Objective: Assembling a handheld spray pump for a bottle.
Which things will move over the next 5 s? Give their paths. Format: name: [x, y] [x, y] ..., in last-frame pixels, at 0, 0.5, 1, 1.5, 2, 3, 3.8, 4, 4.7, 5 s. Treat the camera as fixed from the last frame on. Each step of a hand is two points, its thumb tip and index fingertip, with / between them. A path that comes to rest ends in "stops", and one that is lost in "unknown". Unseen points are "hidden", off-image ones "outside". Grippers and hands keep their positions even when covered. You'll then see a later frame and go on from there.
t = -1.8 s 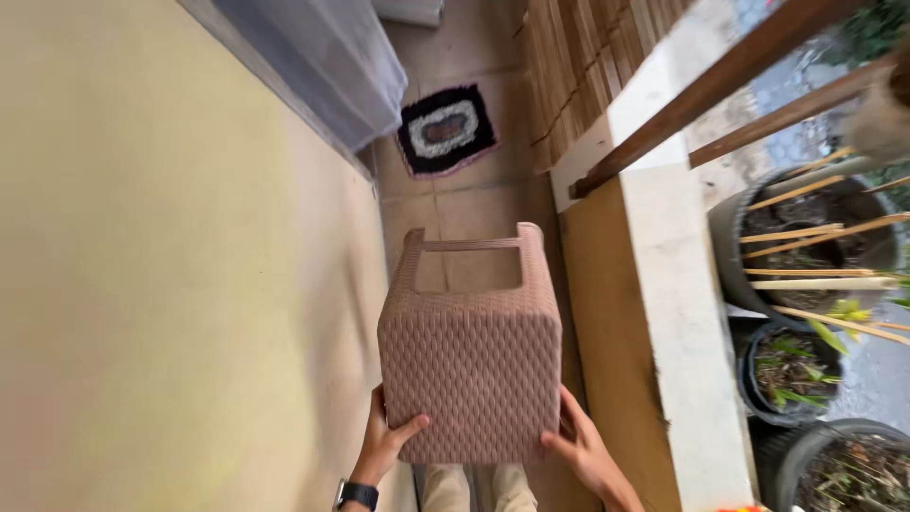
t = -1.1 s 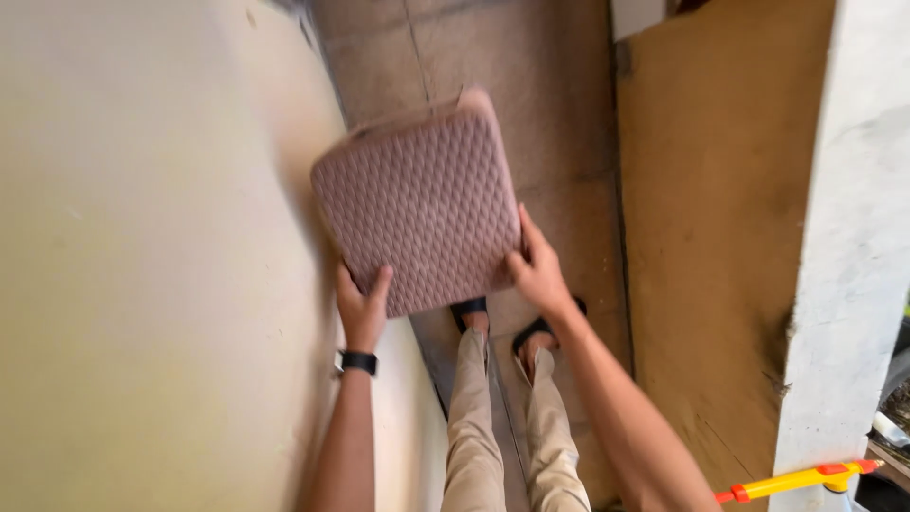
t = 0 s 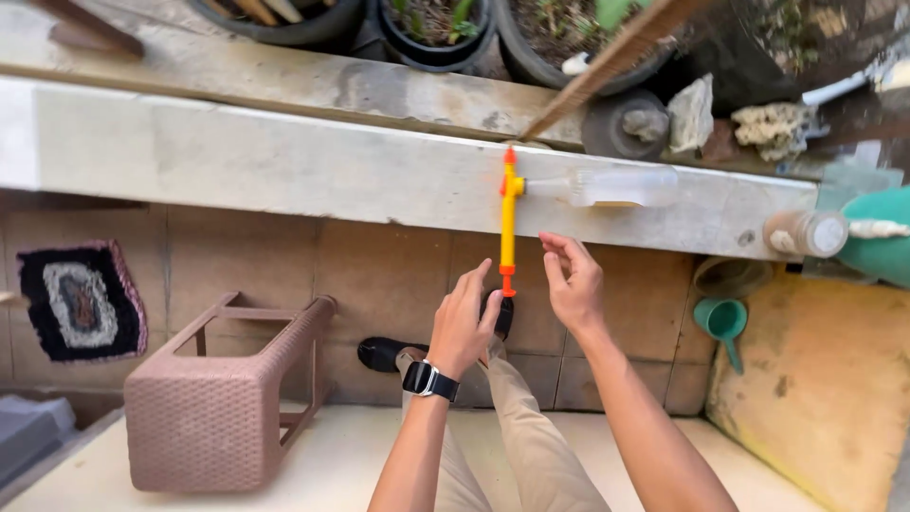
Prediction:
yellow and orange spray pump: [509, 222] [505, 229] [515, 278] [658, 341] [882, 486] outside outside outside outside outside
clear bottle with yellow label: [609, 186] [609, 186] [624, 363] outside outside outside outside outside outside outside
left hand: [498, 294]/[487, 260] [525, 252]/[494, 222] [524, 272]/[500, 277] [725, 387]/[666, 342] outside/[873, 479] outside outside outside outside outside
right hand: [550, 252]/[544, 235] [606, 227]/[607, 175] [576, 380]/[595, 320] [637, 477]/[634, 408] outside/[773, 495] outside outside outside outside outside

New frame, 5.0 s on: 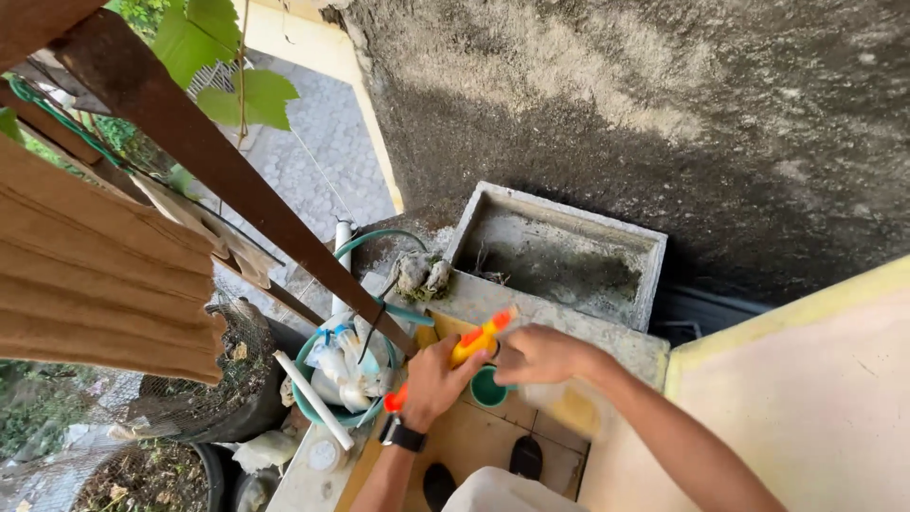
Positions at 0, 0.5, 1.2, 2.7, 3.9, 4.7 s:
yellow and orange spray pump: [455, 356] [468, 372] [474, 368] [534, 347] [534, 293] [534, 293]
clear bottle with yellow label: [557, 398] [578, 344] [549, 385] [627, 353] [508, 313] [475, 334]
left hand: [479, 346]/[462, 352] [484, 337]/[474, 359] [492, 368]/[476, 364] [535, 318]/[541, 305] [486, 323]/[490, 321] [488, 348]/[471, 347]
right hand: [501, 369]/[520, 351] [511, 333]/[511, 317] [503, 392]/[517, 359] [564, 345]/[554, 298] [490, 294]/[480, 286] [472, 338]/[453, 303]

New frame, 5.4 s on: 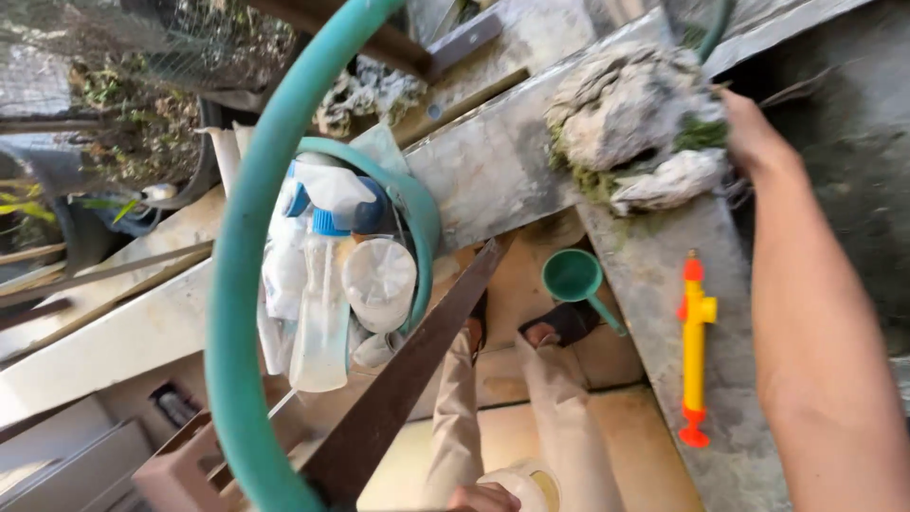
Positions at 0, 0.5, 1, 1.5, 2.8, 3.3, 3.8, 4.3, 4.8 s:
clear bottle with yellow label: [519, 491] [575, 423] [591, 375] [578, 384] [569, 397] [570, 392] [564, 387] [549, 379] [550, 385]
left hand: outside [527, 450]/[532, 459] [512, 447]/[505, 445] [472, 478]/[485, 441] [466, 478]/[474, 432] [476, 471]/[483, 430] [479, 473]/[484, 428] [478, 479]/[483, 433] [481, 479]/[484, 437]
right hand: [706, 94]/[682, 95] [723, 88]/[703, 89] [707, 107]/[702, 94] [715, 310]/[710, 293] [647, 385]/[673, 371] [649, 385]/[644, 369] [553, 423]/[599, 353] [543, 406]/[572, 338] [554, 394]/[570, 345]

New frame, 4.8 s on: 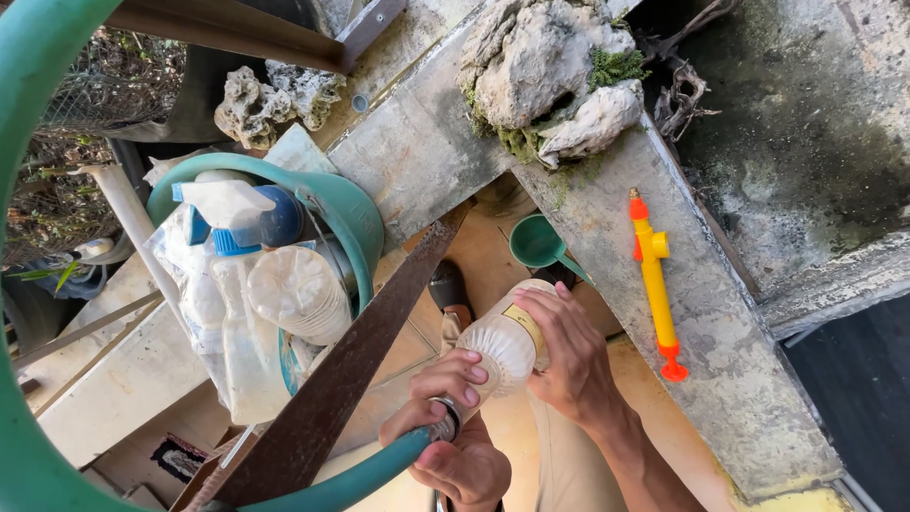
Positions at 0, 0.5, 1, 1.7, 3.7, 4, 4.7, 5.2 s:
clear bottle with yellow label: [502, 341] [508, 340] [505, 336] [503, 331] hidden hidden [525, 338] [510, 352]
right hand: [523, 354]/[521, 298] [531, 357]/[524, 297] [523, 364]/[532, 288] [571, 325]/[572, 298] [614, 9]/[597, 4] outside/[605, 3] [624, 29]/[617, 4] [595, 361]/[612, 306]

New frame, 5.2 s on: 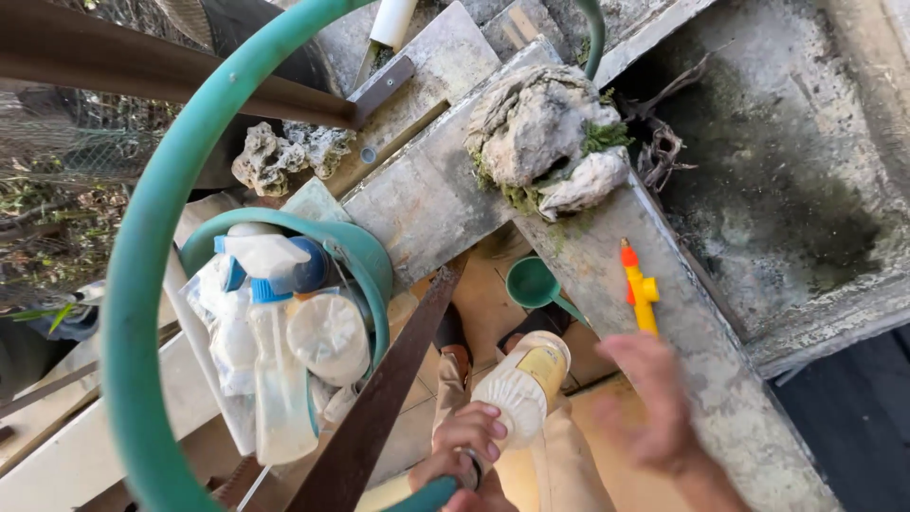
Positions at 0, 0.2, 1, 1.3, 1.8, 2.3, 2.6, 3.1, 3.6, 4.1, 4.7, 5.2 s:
yellow and orange spray pump: [646, 316] [646, 316] [646, 316] [646, 316] [641, 320] outside outside outside outside outside outside outside
clear bottle with yellow label: [519, 391] [510, 423] [508, 437] [515, 424] outside outside outside outside outside outside outside outside
left hand: [450, 486]/[460, 462] outside/[454, 473] [551, 491]/[504, 390] [548, 458]/[504, 393] outside/[539, 479] outside outside outside outside outside outside outside
right hand: [597, 398]/[610, 346] [502, 454]/[529, 370] [509, 465]/[527, 404] [552, 453]/[547, 388] [632, 327]/[653, 321] outside outside outside outside outside outside outside

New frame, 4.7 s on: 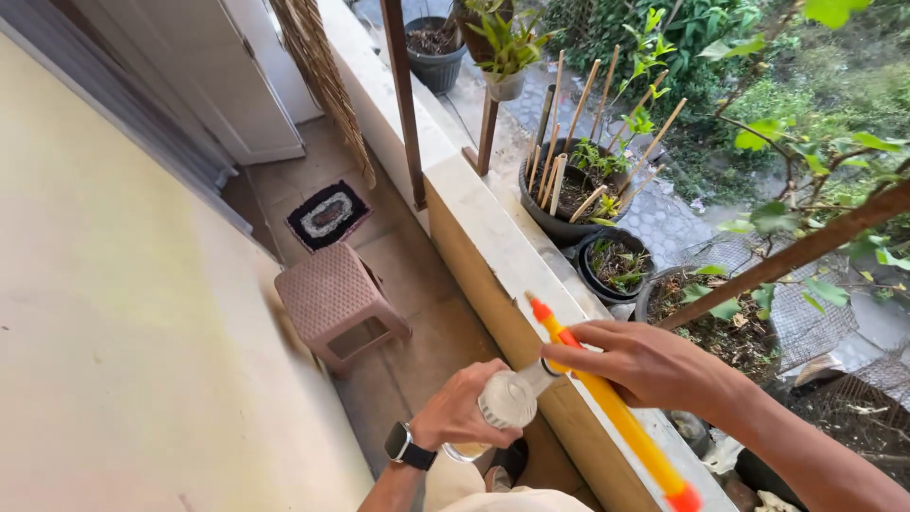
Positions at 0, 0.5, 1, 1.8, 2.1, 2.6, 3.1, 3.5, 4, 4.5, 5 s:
yellow and orange spray pump: [614, 405] [548, 241] [521, 247] [501, 358] [498, 291] [490, 214] [422, 207] [495, 193] [465, 209] [519, 245] [503, 248]
clear bottle with yellow label: [498, 407] [473, 311] [455, 287] [469, 321] [461, 323] [440, 259] [442, 233] [440, 245] [416, 274] [455, 261] [438, 266]
left hand: [517, 436]/[510, 384] [490, 338]/[487, 285] [452, 314]/[472, 266] [468, 347]/[484, 300] [460, 350]/[478, 307] [432, 284]/[454, 238] [436, 251]/[455, 217] [432, 269]/[459, 228] [387, 282]/[440, 273] [444, 278]/[473, 252] [434, 282]/[465, 259]
right hand: [593, 382]/[543, 351] [539, 305]/[559, 283] [511, 295]/[507, 249] [535, 348]/[536, 314] [514, 346]/[529, 322] [469, 240]/[482, 228] [458, 224]/[462, 189] [477, 219]/[496, 239] [426, 245]/[461, 247] [521, 233]/[517, 259] [488, 245]/[501, 256]

